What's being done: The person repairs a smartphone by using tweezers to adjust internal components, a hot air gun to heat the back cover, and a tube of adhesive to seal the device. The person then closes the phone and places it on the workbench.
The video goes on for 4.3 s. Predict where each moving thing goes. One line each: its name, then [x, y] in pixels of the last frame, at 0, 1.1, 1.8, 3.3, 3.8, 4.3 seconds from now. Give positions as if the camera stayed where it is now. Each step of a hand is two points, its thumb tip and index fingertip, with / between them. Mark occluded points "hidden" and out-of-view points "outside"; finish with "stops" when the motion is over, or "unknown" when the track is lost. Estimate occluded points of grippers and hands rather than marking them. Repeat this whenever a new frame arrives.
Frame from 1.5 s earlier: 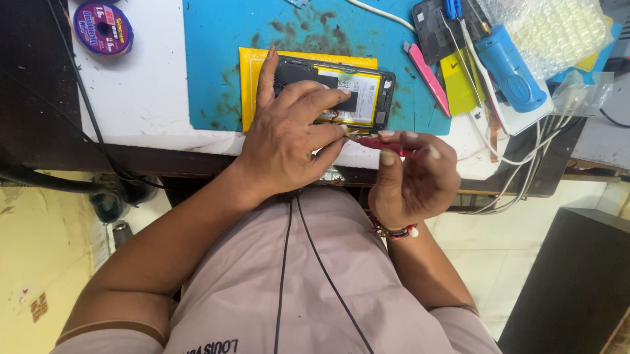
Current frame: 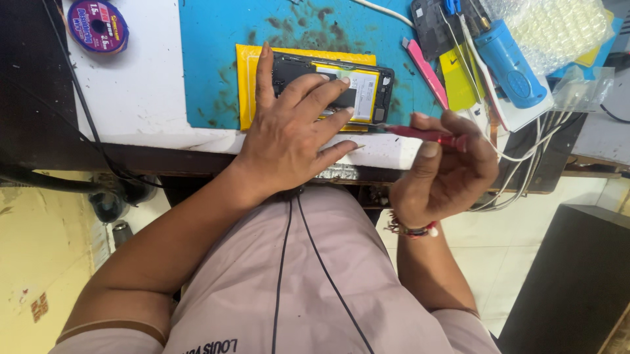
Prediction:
red precision screwdriver: [418, 135] [403, 133] [397, 132] hidden hidden hidden
left hand: [353, 149]/[345, 115] [351, 135]/[346, 115] [350, 138]/[347, 117] [296, 138]/[293, 105] [306, 146]/[310, 109] [313, 146]/[310, 130]
right hand: [431, 146]/[467, 136] [410, 138]/[438, 149] [404, 133]/[440, 152] unknown

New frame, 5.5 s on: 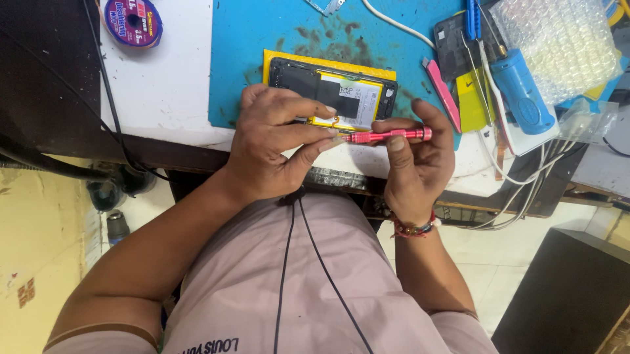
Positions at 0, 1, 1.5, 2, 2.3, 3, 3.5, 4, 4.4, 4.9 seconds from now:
red precision screwdriver: [386, 136] [390, 138] [382, 147] [435, 96] [431, 91] [421, 88] [419, 86] hidden hidden hidden
metal tweezers: [477, 79] [477, 79] [477, 79] [477, 79] [477, 79] [477, 79] [477, 79] [477, 79] [483, 77] [483, 142]
left hand: [331, 146]/[330, 141] [330, 138]/[329, 131] [335, 141]/[333, 126] [345, 143]/[338, 123] [343, 142]/[337, 124] [345, 141]/[339, 122] [345, 140]/[341, 122] [345, 143]/[341, 124] [361, 144]/[360, 84] [356, 176]/[357, 98]
right hand: [396, 137]/[420, 106] [394, 143]/[428, 117] [383, 153]/[437, 119] [444, 102]/[480, 87] [440, 98]/[471, 79] [422, 83]/[459, 89] [426, 79]/[452, 85] [561, 38]/[574, 26] [479, 103]/[488, 97] [462, 143]/[475, 112]

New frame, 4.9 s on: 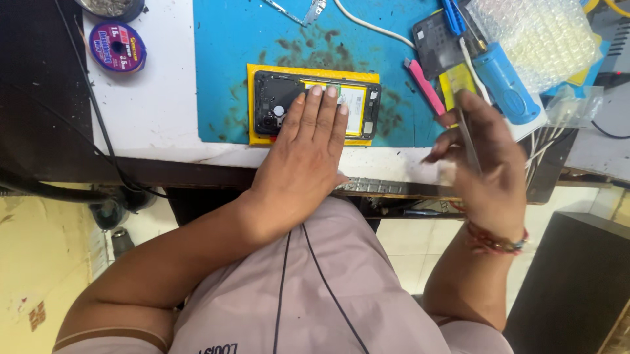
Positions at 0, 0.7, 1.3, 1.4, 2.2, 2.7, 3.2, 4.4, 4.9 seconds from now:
metal tweezers: [467, 138] [322, 100] [304, 47] [297, 71] [428, 86] [418, 154] [406, 176] [377, 157] [396, 135]
left hand: [347, 180]/[341, 104] [337, 187]/[330, 118] [326, 160]/[333, 109] [325, 163]/[332, 115] [343, 180]/[340, 105] [342, 182]/[340, 106] [343, 180]/[340, 106] [347, 187]/[346, 91] [324, 161]/[331, 108]
right hand: [445, 141]/[456, 110] [308, 107]/[304, 98] [271, 65]/[277, 60] [269, 79]/[274, 77] [392, 70]/[396, 75] [398, 131]/[402, 130] [390, 158]/[395, 154] [355, 145]/[351, 139] [395, 120]/[396, 107]

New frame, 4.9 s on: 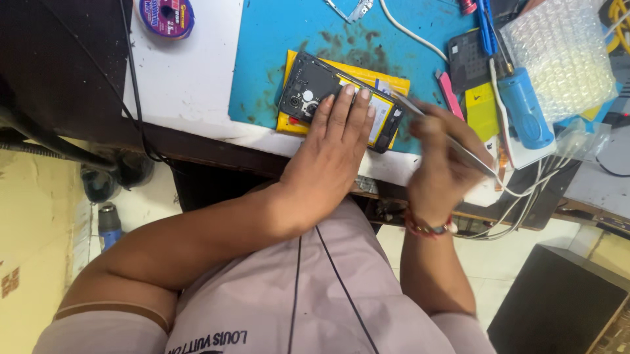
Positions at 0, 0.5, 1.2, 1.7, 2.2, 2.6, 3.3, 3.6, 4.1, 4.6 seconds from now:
opened black smartphone: [341, 102] [323, 95] [322, 94] [331, 92] [327, 91] [335, 95] [349, 106] stops
metal tweezers: [443, 133] [351, 91] [359, 100] [336, 130] [362, 106] [363, 112] [432, 146] [445, 148] [397, 131] [403, 154]
left hand: [350, 155]/[366, 104] [345, 170]/[346, 133] [347, 169]/[350, 128] [347, 173]/[353, 149] [353, 185]/[358, 155] [316, 137]/[328, 62] [315, 133]/[330, 74] stops
right hand: [430, 123]/[433, 111] [322, 79]/[327, 68] [325, 77]/[324, 73] [311, 127]/[311, 119] [327, 114]/[329, 108] [330, 120]/[335, 113] [395, 148]/[400, 141] [407, 147]/[412, 141] [362, 127]/[364, 125] [378, 137]/[376, 137]

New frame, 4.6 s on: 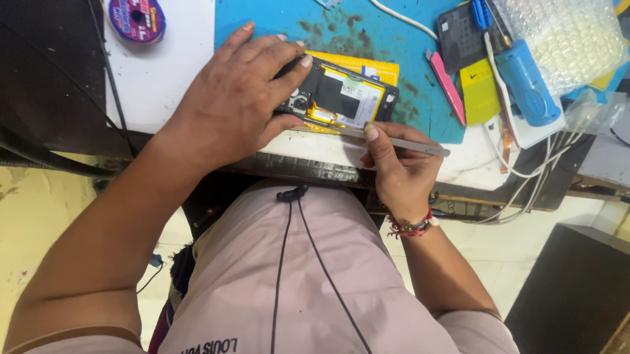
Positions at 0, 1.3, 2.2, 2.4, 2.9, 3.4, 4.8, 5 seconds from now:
opened black smartphone: [335, 95] [349, 102] [377, 101] stops
metal tweezers: [394, 143] hidden [429, 97] stops
black phone back cover: [461, 36] [461, 36] [300, 87] [300, 80] [296, 86] [295, 85] stops
blue rotary glue remover tool: [527, 82] [527, 82] [527, 82] [514, 80] [521, 124] [345, 145] [334, 165] [333, 165]
yellow plastic film: [479, 91] [479, 88] [478, 61] stops
left hand: [297, 129]/[306, 65] [315, 139]/[305, 57] [310, 55]/[345, 30] [283, 37]/[356, 23] [235, 32]/[344, 32] [233, 49]/[334, 39] [231, 63]/[331, 47] [226, 61]/[329, 44]
right hand: [366, 127]/[364, 128] [465, 61]/[473, 66] [370, 170]/[379, 157] [501, 86]/[546, 68] [531, 118]/[526, 106] [336, 165]/[363, 125] [323, 178]/[343, 149] [322, 179]/[344, 151]

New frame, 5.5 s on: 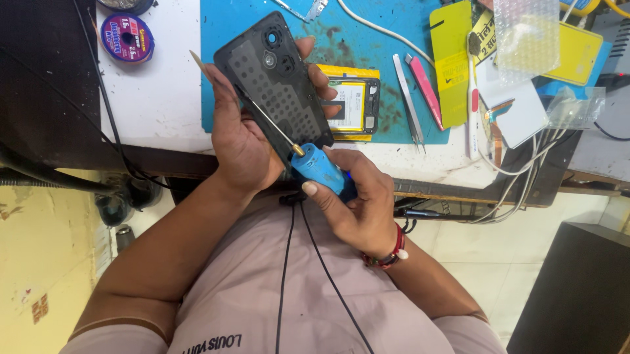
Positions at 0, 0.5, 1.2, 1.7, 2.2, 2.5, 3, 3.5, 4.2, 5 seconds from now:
black phone back cover: [273, 87] [264, 79] [241, 59] [238, 54] [218, 48] [218, 55] [208, 58] stops
blue rotary glue remover tool: [321, 171] [319, 174] [323, 184] [324, 185] [334, 190] [350, 174] [342, 178] [338, 181] [336, 183] [334, 185]
left hand: [201, 70]/[302, 52] [186, 63]/[291, 44] [131, 27]/[253, 34] [123, 21]/[244, 34] [94, 10]/[207, 11] [87, 18]/[201, 17] [87, 29]/[208, 36] [88, 33]/[208, 31] [85, 35]/[204, 36] [91, 36]/[200, 32]
right hand: [307, 184]/[326, 155] [308, 190]/[326, 164] [311, 199]/[330, 173] [314, 200]/[330, 175] [323, 202]/[340, 178] [337, 186]/[359, 162] [331, 188]/[352, 165] [328, 193]/[347, 169] [326, 197]/[345, 172] [325, 199]/[341, 173]

